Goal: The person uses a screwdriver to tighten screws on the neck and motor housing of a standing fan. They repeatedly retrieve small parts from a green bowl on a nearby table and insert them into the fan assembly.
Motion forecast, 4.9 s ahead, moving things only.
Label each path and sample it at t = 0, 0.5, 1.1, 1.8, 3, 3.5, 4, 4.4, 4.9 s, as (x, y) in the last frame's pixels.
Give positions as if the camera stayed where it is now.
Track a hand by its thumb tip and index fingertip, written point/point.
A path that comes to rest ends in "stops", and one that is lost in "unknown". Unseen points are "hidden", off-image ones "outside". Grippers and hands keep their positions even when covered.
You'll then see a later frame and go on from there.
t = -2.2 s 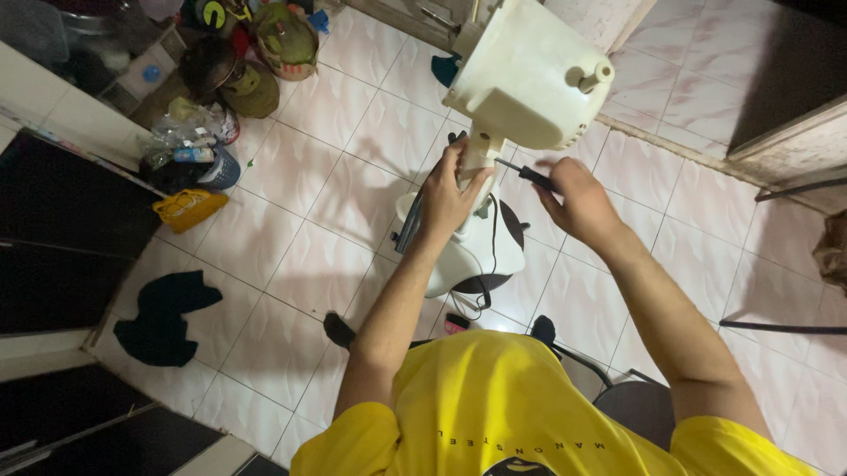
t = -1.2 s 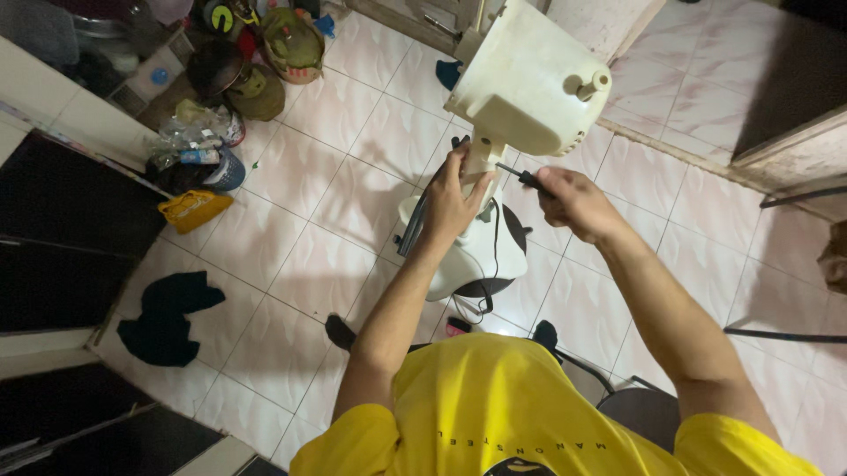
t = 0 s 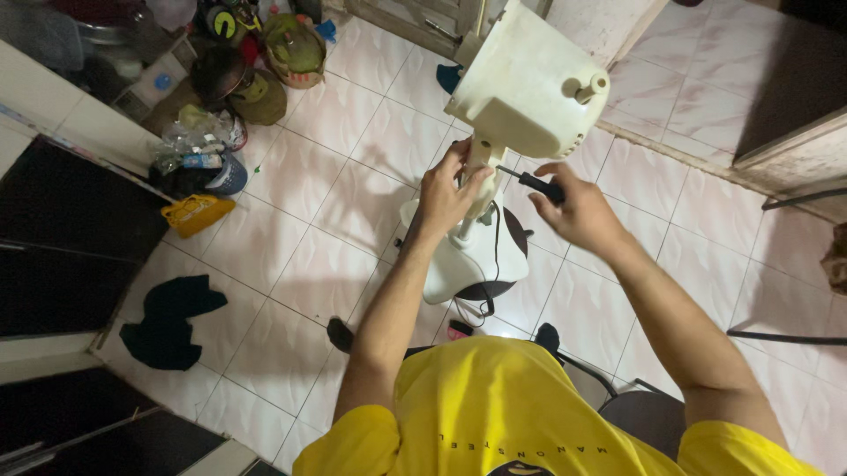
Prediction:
right hand: (535, 191)/(539, 173) (537, 188)/(535, 180) (532, 192)/(539, 173) (530, 200)/(526, 182) (549, 194)/(535, 184) (548, 182)/(533, 171) (545, 193)/(537, 177) (561, 169)/(529, 172) (532, 194)/(541, 186)

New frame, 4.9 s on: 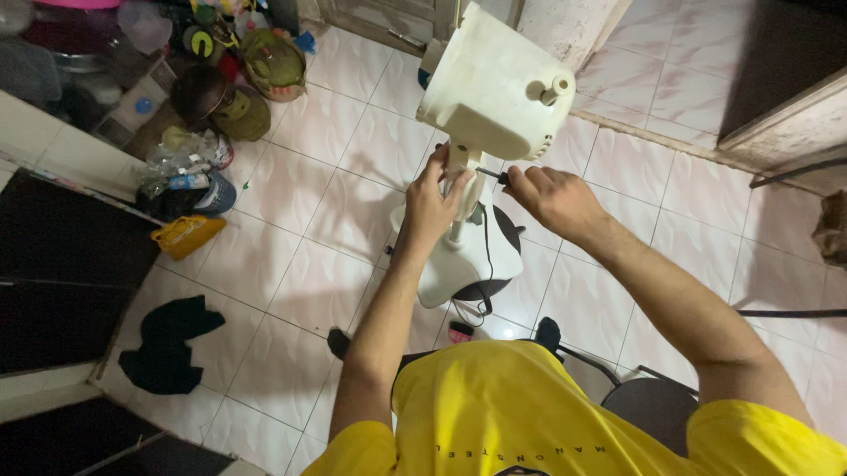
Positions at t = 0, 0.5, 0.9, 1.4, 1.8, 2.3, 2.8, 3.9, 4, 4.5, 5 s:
black-handled screwdriver: (504, 178) (514, 179) (510, 186) (507, 181) (515, 181) (516, 180) (513, 179) (507, 177) (508, 178) (507, 179) (533, 204)
right hand: (511, 191)/(520, 182) (521, 187)/(527, 172) (520, 195)/(520, 176) (511, 194)/(513, 172) (531, 192)/(526, 172) (529, 181)/(515, 187) (525, 187)/(524, 165) (517, 174)/(524, 197) (516, 173)/(523, 196) (513, 181)/(521, 202) (537, 211)/(533, 213)

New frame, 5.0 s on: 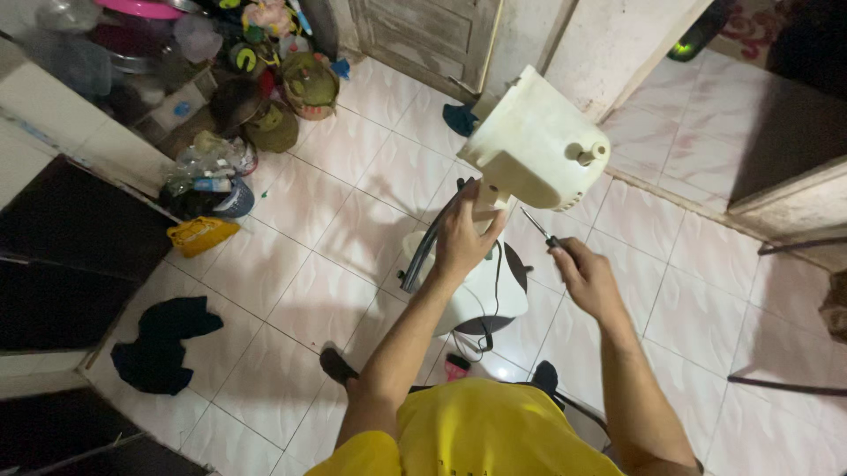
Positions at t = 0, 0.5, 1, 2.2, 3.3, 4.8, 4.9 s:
black-handled screwdriver: (552, 242) (562, 261) (665, 286) outside outside outside outside
cream standing fan: (488, 210) (486, 228) (411, 215) hidden hidden (371, 194) (371, 194)
left hand: (506, 214)/(481, 182) (480, 206)/(484, 194) (441, 208)/(436, 197) outside outside outside outside
right hand: (555, 249)/(551, 251) (564, 268)/(557, 270) (671, 292)/(664, 296) outside outside outside outside

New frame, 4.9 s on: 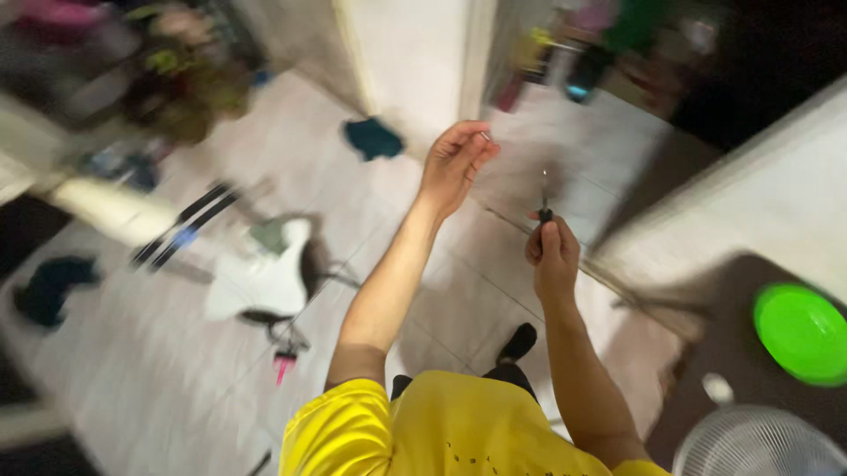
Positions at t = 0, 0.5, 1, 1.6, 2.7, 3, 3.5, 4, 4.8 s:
black-handled screwdriver: (545, 216) (211, 291) (11, 344) outside (56, 240) (82, 218) (120, 187) (117, 181) (97, 174)
small metal screw: (487, 138) (94, 279) outside outside hidden hidden hidden hidden hidden
left hand: (478, 139)/(484, 129) (92, 294)/(90, 280) outside outside outside outside (21, 234)/(14, 232) (26, 235)/(21, 240) (10, 240)/outside
right hand: (552, 222)/(531, 218) (218, 297)/(211, 299) (22, 342)/(20, 338) outside (55, 246)/(61, 247) (86, 223)/(87, 224) (126, 188)/(125, 189) (124, 180)/(123, 185) (104, 171)/(104, 176)

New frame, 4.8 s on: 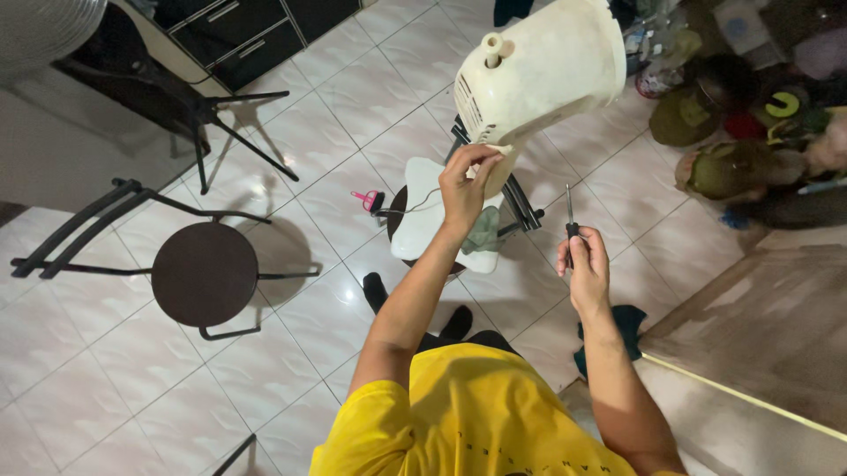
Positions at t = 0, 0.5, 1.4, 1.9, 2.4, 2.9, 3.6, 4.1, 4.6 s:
black-handled screwdriver: (572, 229) (575, 225) (573, 225) (564, 229) (541, 217) (530, 202) (530, 168) (520, 170) (491, 172)
cream standing fan: (499, 161) (499, 161) (499, 161) (508, 157) (520, 157) (511, 150) (529, 143) (519, 124) (501, 115)
left hand: (497, 159)/(492, 151) (489, 156)/(480, 151) (498, 152)/(496, 144) (494, 144)/(500, 116) (528, 151)/(537, 119) (522, 140)/(525, 116) (535, 137)/(567, 102) (527, 123)/(570, 90) (508, 125)/(553, 99)
right hand: (573, 238)/(568, 234) (579, 235)/(572, 230) (576, 234)/(570, 231) (567, 239)/(562, 234) (538, 229)/(543, 221) (521, 206)/(528, 202) (520, 173)/(538, 166) (512, 170)/(516, 177) (482, 166)/(490, 173)

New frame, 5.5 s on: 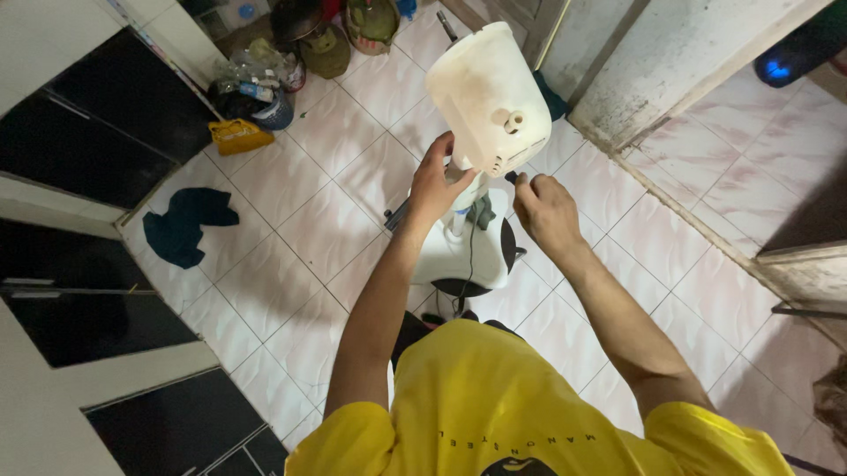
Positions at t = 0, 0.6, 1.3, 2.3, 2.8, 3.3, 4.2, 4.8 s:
black-handled screwdriver: (512, 177) (512, 186) hidden (529, 204) (532, 204) (531, 188) (531, 196) (530, 188)
cream standing fan: (467, 177) (462, 180) (463, 188) (476, 202) (488, 205) (485, 181) (489, 172) (485, 164)
left hand: (475, 171)/(454, 133) (473, 179)/(453, 139) (477, 195)/(459, 163) (497, 195)/(461, 147) (515, 189)/(525, 118) (488, 181)/(464, 138) (492, 191)/(475, 149) (487, 182)/(466, 146)
right hand: (519, 193)/(519, 182) (517, 196)/(522, 185) (532, 209)/(533, 213) (532, 214)/(540, 204) (536, 206)/(534, 203) (546, 184)/(525, 196) (529, 203)/(537, 196) (536, 206)/(541, 191)

